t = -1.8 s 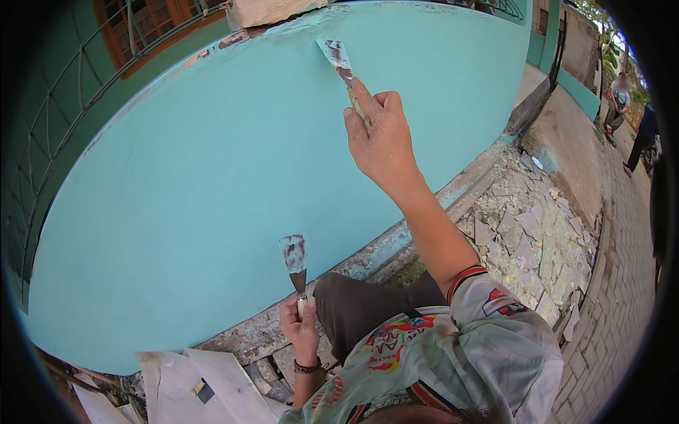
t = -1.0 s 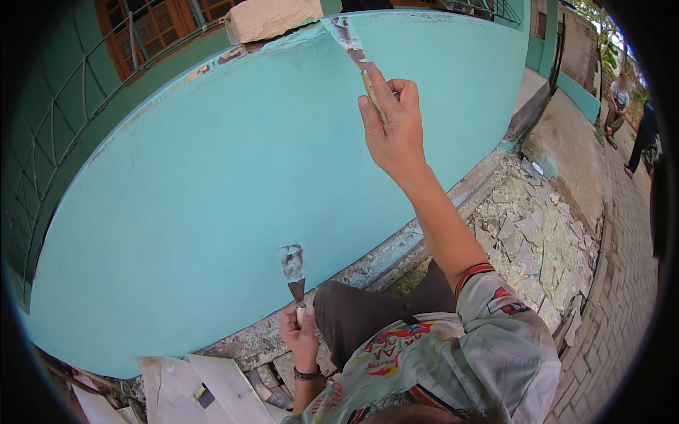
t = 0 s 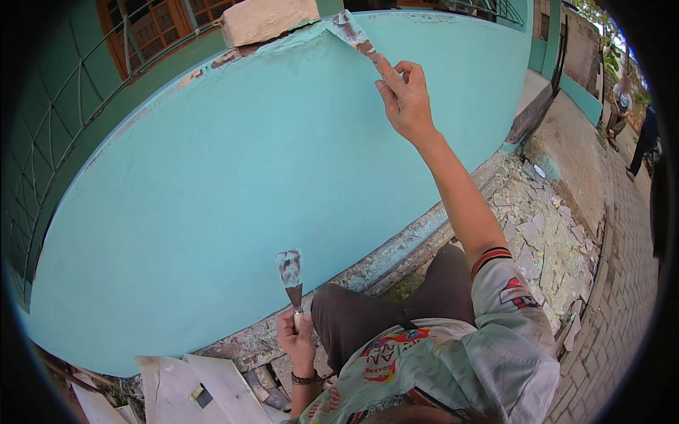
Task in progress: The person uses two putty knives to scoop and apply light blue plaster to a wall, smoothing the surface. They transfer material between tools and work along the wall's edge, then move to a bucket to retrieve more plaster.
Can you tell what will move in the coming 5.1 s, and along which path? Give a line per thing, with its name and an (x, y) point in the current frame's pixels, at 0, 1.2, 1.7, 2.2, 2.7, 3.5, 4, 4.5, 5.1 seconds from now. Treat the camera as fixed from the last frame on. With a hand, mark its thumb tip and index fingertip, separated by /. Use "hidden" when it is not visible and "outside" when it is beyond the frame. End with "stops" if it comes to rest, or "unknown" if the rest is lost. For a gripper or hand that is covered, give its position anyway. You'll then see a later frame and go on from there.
narrow putty knife with worn yellow handle: (371, 54) (390, 40) (404, 33) (374, 14) (394, 6) (375, 14) (389, 42) (372, 39) hidden
wide putty knife with pale handle: (295, 294) (307, 288) (313, 284) (324, 276) (325, 276) (324, 278) (323, 278) (335, 272) (342, 267)
left hand: (306, 315)/(296, 312) (318, 310)/(308, 306) (323, 306)/(315, 303) (334, 298)/(326, 296) (336, 299)/(327, 296) unknown
right hand: (381, 86)/(378, 58) (404, 64)/(396, 45) (432, 54)/(422, 29) (401, 14)/(389, 2) (424, 12)/outside (406, 24)/(394, 8) (413, 58)/(407, 43) (397, 62)/(397, 49) outside

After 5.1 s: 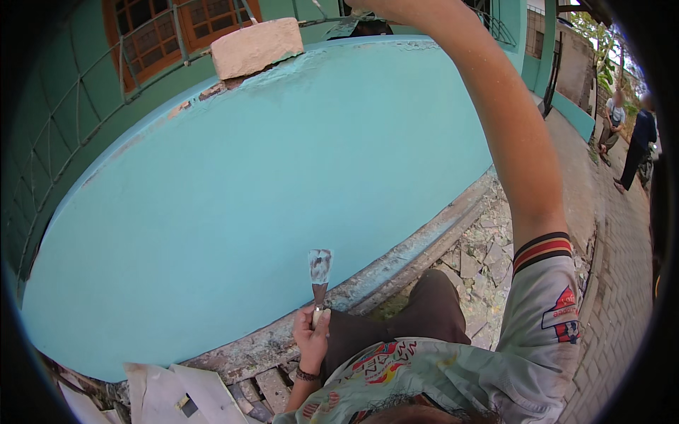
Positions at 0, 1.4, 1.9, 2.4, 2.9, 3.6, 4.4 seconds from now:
narrow putty knife with worn yellow handle: hidden (338, 60) (326, 104) (328, 92) (336, 101) (326, 116) (318, 121)
wide putty knife with pale handle: (319, 291) (305, 305) (293, 311) (303, 306) (295, 310) stops
left hand: (323, 315)/(316, 311) (313, 326)/(306, 321) (302, 330)/(296, 327) (311, 325)/(304, 323) (305, 329)/(297, 326) stops
right hand: outside (345, 72)/(356, 61) (320, 141)/(331, 113) (331, 132)/(342, 100) (331, 141)/(346, 111) (326, 151)/(337, 123) (313, 160)/(327, 126)

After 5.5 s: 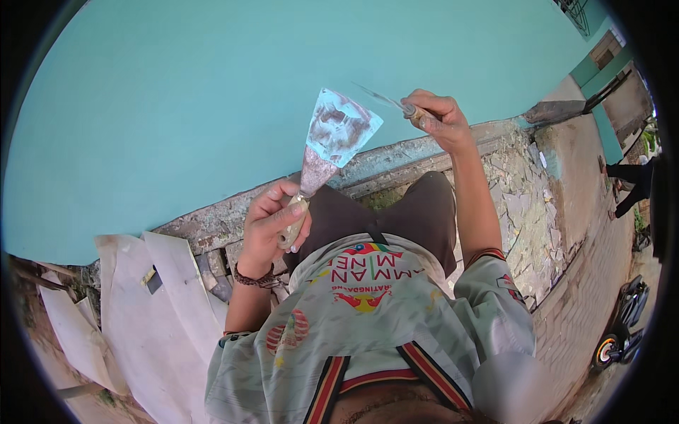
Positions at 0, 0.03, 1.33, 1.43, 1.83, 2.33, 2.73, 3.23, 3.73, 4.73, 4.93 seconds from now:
narrow putty knife with worn yellow handle: (401, 107) (398, 108) (448, 113) (449, 115) (437, 121) (446, 150) (437, 147) (459, 142) (464, 142) (446, 161) (463, 152)
wide putty knife with pale handle: (316, 172) (319, 174) (332, 174) (335, 171) (351, 172) (338, 156) (347, 145) (351, 135) (345, 123) (317, 111) (313, 109)
left hand: (295, 203)/(303, 191) (297, 205)/(306, 193) (307, 202)/(316, 187) (313, 199)/(322, 186) (331, 194)/(340, 187) (331, 186)/(328, 174) (337, 181)/(329, 167) (334, 161)/(330, 140) (319, 140)/(322, 121) (297, 124)/(301, 108) (295, 131)/(295, 115)
right hand: (423, 127)/(404, 104) (423, 127)/(404, 104) (468, 126)/(441, 127) (470, 128)/(440, 130) (459, 132)/(428, 135) (462, 159)/(451, 157) (453, 163)/(445, 165) (476, 165)/(463, 167) (484, 170)/(472, 156) (466, 181)/(454, 164) (483, 174)/(469, 158)

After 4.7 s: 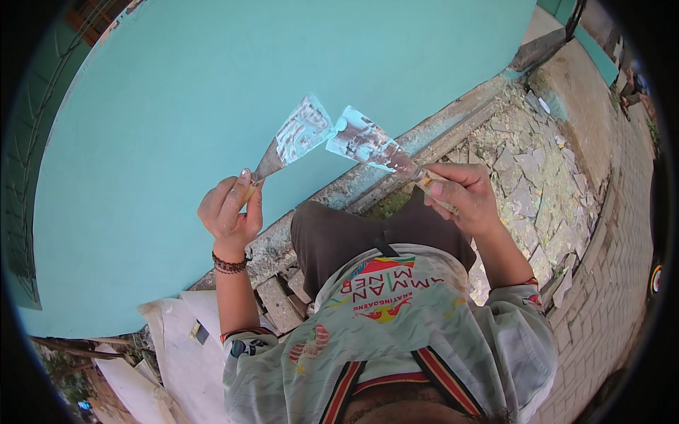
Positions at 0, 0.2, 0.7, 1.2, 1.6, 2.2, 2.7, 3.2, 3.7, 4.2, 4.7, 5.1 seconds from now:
narrow putty knife with worn yellow handle: (408, 170) (425, 152) (435, 6) outside outside outside outside outside outside outside outside outside
wide putty knife with pale handle: (268, 164) (271, 159) (278, 183) (300, 194) (314, 181) (320, 173) (321, 175) stops
left hand: (257, 182)/(250, 170) (263, 184)/(254, 172) (284, 210)/(274, 204) (305, 218)/(296, 215) (318, 206)/(309, 202) (326, 195)/(315, 190) (327, 197)/(317, 192) (328, 199)/(317, 192) (328, 197)/(319, 193) stops
right hand: (435, 185)/(420, 169) (454, 170)/(436, 155) (448, 29)/(440, 19) outside outside outside outside outside outside outside outside (399, 0)/outside

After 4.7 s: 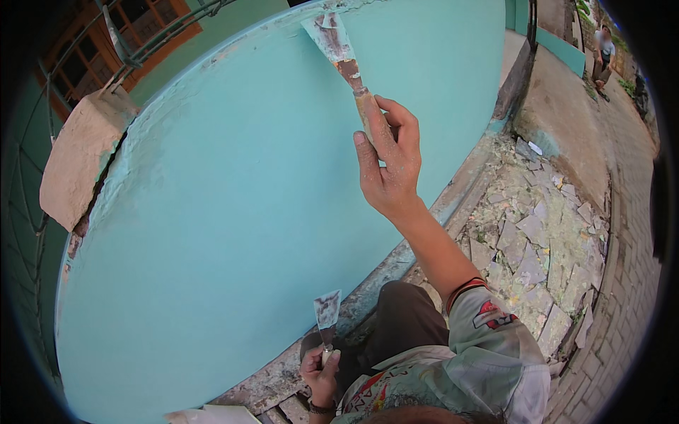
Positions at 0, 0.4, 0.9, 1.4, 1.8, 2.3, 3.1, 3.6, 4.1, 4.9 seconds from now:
narrow putty knife with worn yellow handle: (356, 85) (358, 103) (413, 87) (403, 72) (394, 124) (400, 275) (438, 362) (528, 388) hidden hidden
wide putty knife with pale handle: (327, 333) (325, 334) (328, 332) (330, 334) (327, 338) (299, 364) (304, 395) hidden hidden hidden
left hand: (335, 353)/(326, 350) (334, 354)/(325, 350) (337, 353)/(328, 347) (338, 355)/(329, 349) (337, 361)/(328, 355) (311, 382)/(313, 382) outside unknown
right hand: (363, 137)/(365, 101) (370, 149)/(375, 111) (460, 103)/(423, 96) (429, 99)/(431, 75) (417, 153)/(420, 132) (414, 288)/(407, 282) (432, 367)/(448, 364) (536, 423)/(545, 401) unknown

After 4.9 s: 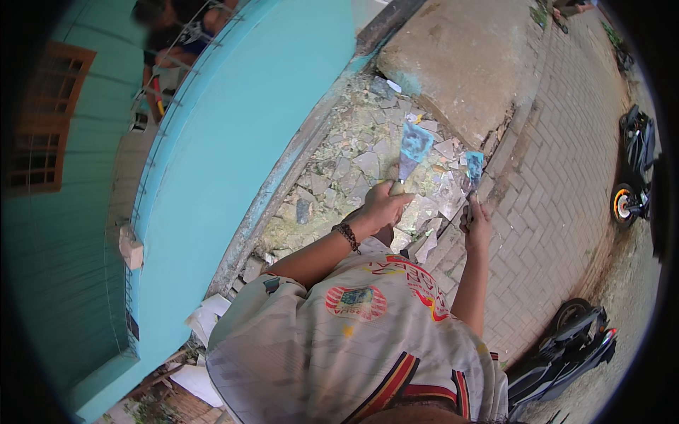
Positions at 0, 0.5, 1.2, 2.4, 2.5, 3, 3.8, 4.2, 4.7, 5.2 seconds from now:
narrow putty knife with worn yellow handle: (473, 188) (550, 100) outside outside outside outside (122, 15) (116, 32) (135, 50) (153, 36)
wide putty knife with pale handle: (405, 170) (505, 14) outside outside outside outside (121, 15) (118, 35) (136, 50) (154, 36)
left hand: (413, 196)/(404, 201) (513, 30)/(509, 31) outside outside outside outside (125, 5)/(125, 8) (120, 23)/(122, 24) (131, 104)/(135, 105) (137, 136)/(139, 137)
right hand: (472, 200)/(470, 208) (550, 102)/(545, 106) outside outside outside outside (122, 12)/(124, 14) (116, 32)/(121, 31) (136, 50)/(138, 50) (154, 36)/(155, 35)

